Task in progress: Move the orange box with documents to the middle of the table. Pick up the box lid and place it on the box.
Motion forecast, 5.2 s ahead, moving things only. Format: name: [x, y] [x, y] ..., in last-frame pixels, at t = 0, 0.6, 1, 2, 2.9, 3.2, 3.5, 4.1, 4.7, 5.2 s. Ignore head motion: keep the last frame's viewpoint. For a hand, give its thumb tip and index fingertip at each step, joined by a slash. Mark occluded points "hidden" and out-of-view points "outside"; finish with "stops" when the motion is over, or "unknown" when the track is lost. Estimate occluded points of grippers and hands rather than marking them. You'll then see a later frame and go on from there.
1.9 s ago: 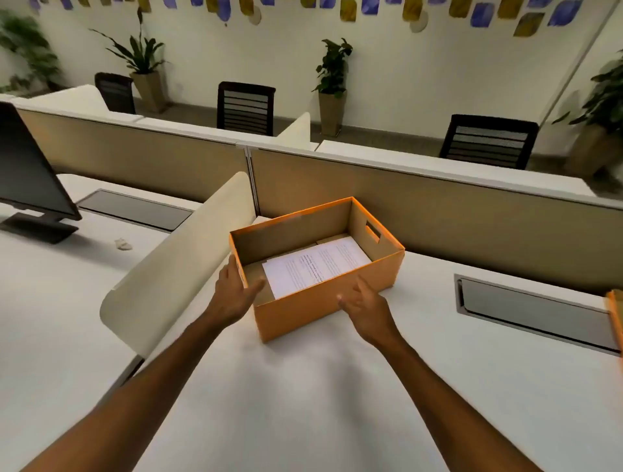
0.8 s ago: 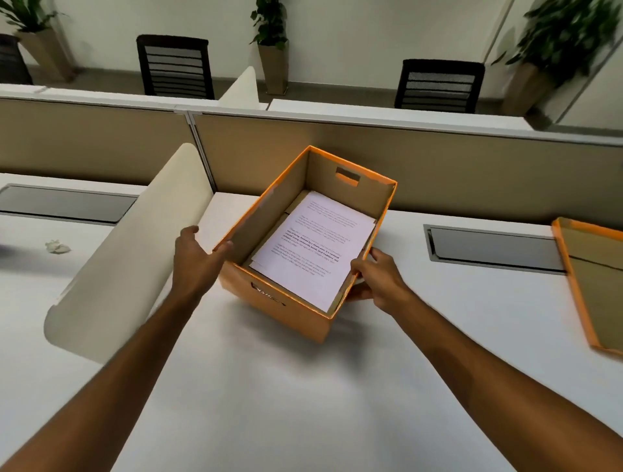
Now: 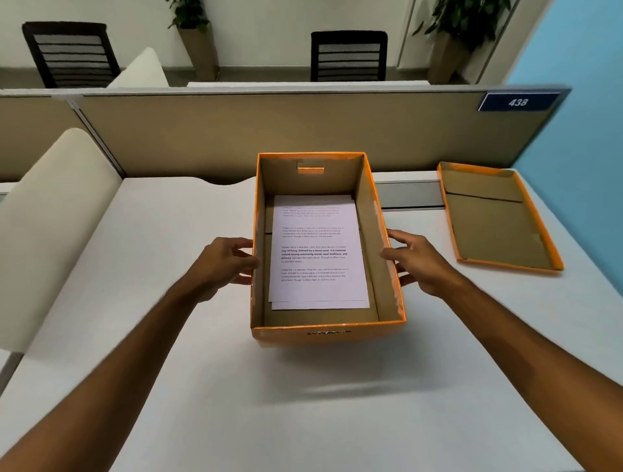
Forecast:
orange box with documents: [321, 248] [384, 300] [385, 321] [368, 322] stops
orange box lid: [494, 216] [494, 216] [494, 216] [494, 216] [499, 217] [504, 211] [508, 204] [453, 208] [391, 232] [396, 183]
left hand: [261, 262]/[257, 246] [340, 329]/[325, 303] [336, 355]/[321, 328] [487, 274]/[472, 254] [477, 248]/[463, 243] [474, 242]/[477, 241] [483, 234]/[483, 231] [438, 280]/[439, 243] [421, 336]/[376, 277] [503, 313]/[436, 254]
right hand: [382, 251]/[381, 230] [462, 302]/[455, 283] [466, 324]/[458, 304] [557, 295]/[554, 297] [559, 260]/[560, 256] [564, 253]/[560, 250] [576, 251]/[569, 247] [563, 264]/[556, 254] [443, 376]/[454, 319] [506, 318]/[511, 295]

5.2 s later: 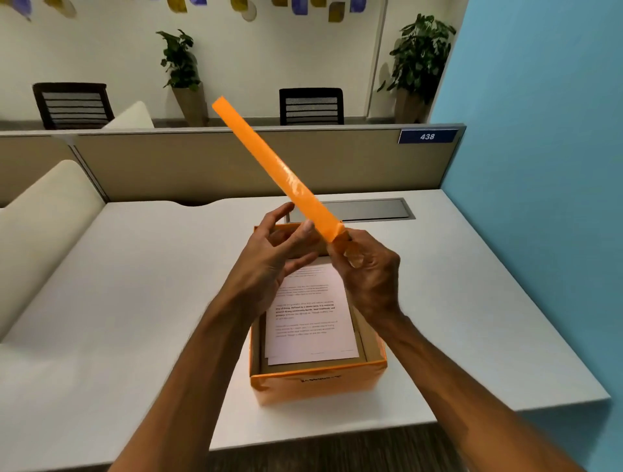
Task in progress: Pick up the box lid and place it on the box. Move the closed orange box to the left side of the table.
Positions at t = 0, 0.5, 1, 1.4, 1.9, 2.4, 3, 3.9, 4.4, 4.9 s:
orange box with documents: [313, 319] [313, 319] [313, 319] [313, 319] [313, 319] [313, 319] [313, 319] [313, 319] [313, 319] [318, 250]
orange box lid: [282, 175] [327, 182] [315, 189] [314, 229] [311, 282] [313, 293] [311, 294] [310, 293] [310, 295] [310, 287]
left hand: [309, 229]/[297, 213] [299, 268]/[304, 262] [268, 250]/[266, 239] [263, 273]/[260, 263] [257, 320]/[261, 310] [261, 330]/[263, 315] [260, 322]/[259, 302] [261, 231]/[262, 240] [262, 245]/[255, 247] [263, 281]/[252, 267]
right hand: [332, 246]/[338, 233] [387, 219]/[399, 204] [404, 219]/[396, 216] [382, 259]/[382, 251] [374, 311]/[375, 300] [374, 319]/[374, 307] [369, 308]/[371, 293] [345, 223]/[343, 233] [344, 236]/[344, 238] [352, 271]/[355, 254]

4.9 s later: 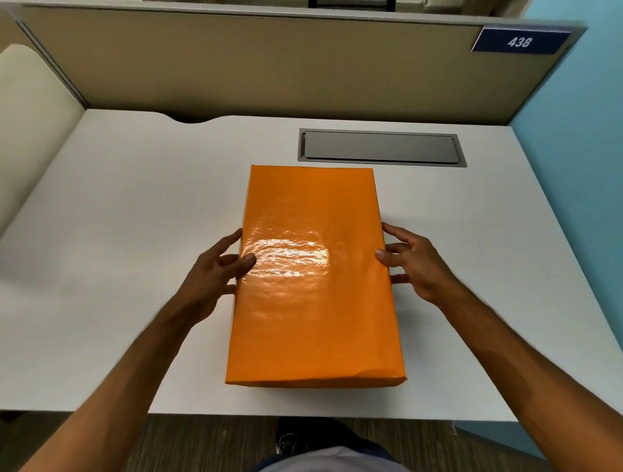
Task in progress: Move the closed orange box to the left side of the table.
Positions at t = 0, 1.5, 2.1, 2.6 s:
orange box with documents: [315, 297] [167, 225] [82, 218] [76, 203]
orange box lid: [314, 270] [167, 194] [82, 143] [76, 126]
left hand: [253, 256]/[243, 229] [103, 187]/[97, 164] [32, 135]/[33, 127] [25, 120]/[26, 114]
right hand: [374, 250]/[381, 223] [216, 183]/[238, 167] [115, 137]/[153, 127] [108, 121]/[142, 111]

